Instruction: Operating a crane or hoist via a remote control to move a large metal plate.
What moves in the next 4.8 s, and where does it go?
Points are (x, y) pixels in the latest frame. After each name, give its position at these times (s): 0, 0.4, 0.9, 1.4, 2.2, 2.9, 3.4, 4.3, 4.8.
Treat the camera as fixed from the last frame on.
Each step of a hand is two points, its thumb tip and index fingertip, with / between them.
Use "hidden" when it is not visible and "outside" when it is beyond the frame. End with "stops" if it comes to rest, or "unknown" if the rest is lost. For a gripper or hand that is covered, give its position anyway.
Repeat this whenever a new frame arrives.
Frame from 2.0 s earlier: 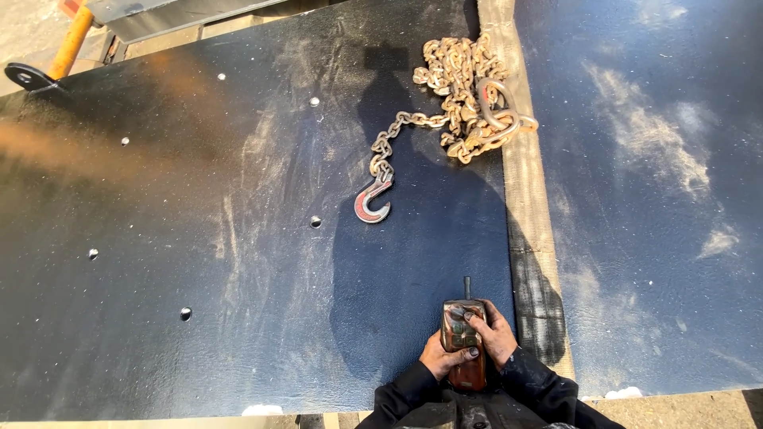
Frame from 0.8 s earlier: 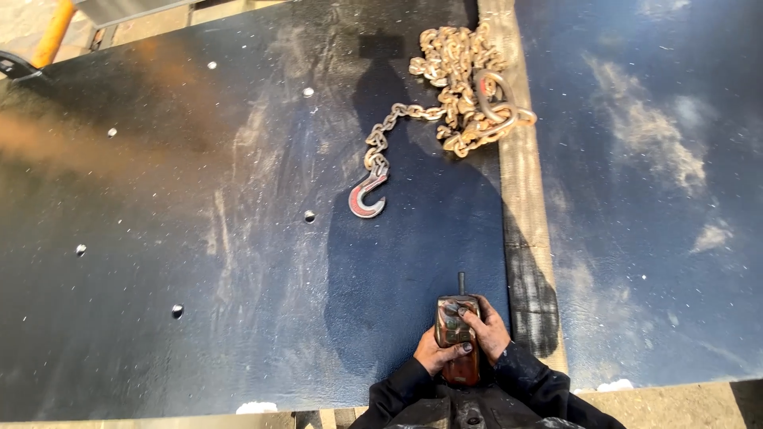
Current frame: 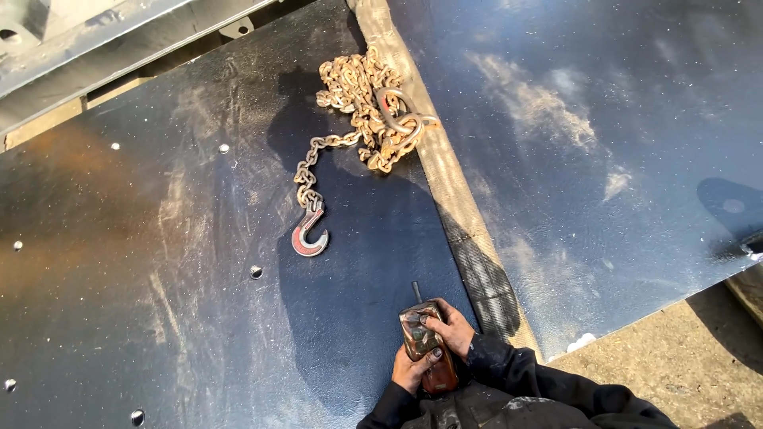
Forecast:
orange crane remote control with antenna: (428, 347) (429, 346) (436, 342) (433, 339) (495, 395) outside outside outside outside
left hand: (436, 354)/(431, 339) (435, 353)/(431, 336) (440, 353)/(434, 332) (438, 355)/(431, 330) (508, 407)/(501, 388) outside outside outside outside
right hand: (427, 321)/(422, 308) (428, 320)/(422, 306) (438, 316)/(433, 302) (436, 312)/(430, 300) (495, 364)/(501, 355) outside outside unknown

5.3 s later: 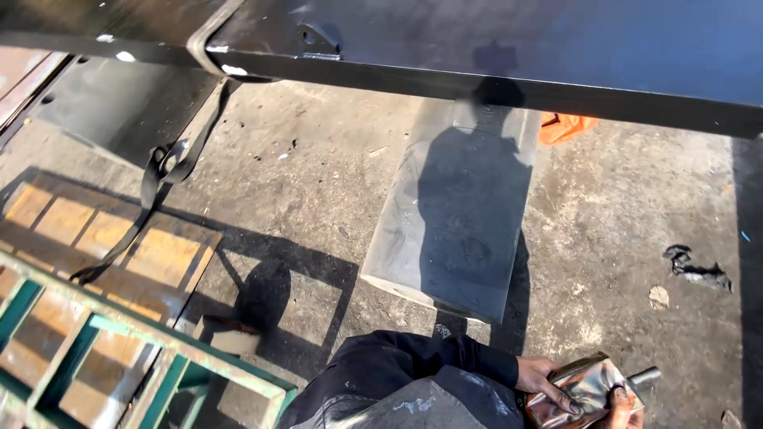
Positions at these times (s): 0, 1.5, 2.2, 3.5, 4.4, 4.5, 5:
orange crane remote control with antenna: (582, 394) outside outside outside outside outside outside
left hand: (563, 404)/(574, 394) outside outside outside outside outside outside
right hand: (618, 392)/(610, 375) outside outside outside outside outside outside

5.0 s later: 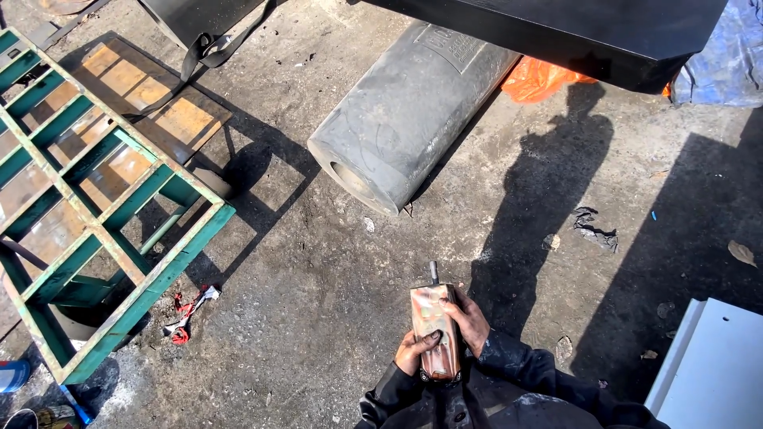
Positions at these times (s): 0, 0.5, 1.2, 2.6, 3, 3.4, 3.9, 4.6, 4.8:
right hand: (446, 306)/(438, 291) (448, 307)/(439, 293) (453, 302)/(442, 293) (446, 310)/(436, 306) (446, 311)/(434, 306) (449, 305)/(438, 303) (447, 303)/(439, 300) (452, 300)/(444, 294) (452, 299)/(444, 293)

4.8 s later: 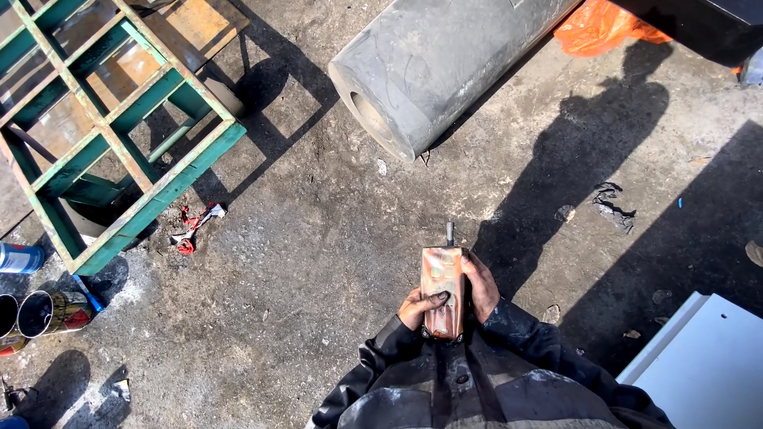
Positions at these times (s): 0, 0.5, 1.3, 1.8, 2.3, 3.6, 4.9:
orange crane remote control with antenna: (442, 292) (444, 293) (446, 294) (448, 294) (449, 291) (460, 282) (450, 262)
left hand: (443, 299)/(444, 289) (445, 298)/(445, 290) (445, 300)/(449, 290) (448, 300)/(450, 288) (448, 298)/(452, 287) (457, 289)/(460, 281) (451, 274)/(457, 263)
right hand: (461, 259)/(453, 252) (460, 261)/(452, 252) (465, 261)/(449, 256) (466, 262)/(450, 257) (467, 259)/(453, 252) (484, 251)/(470, 244) unknown

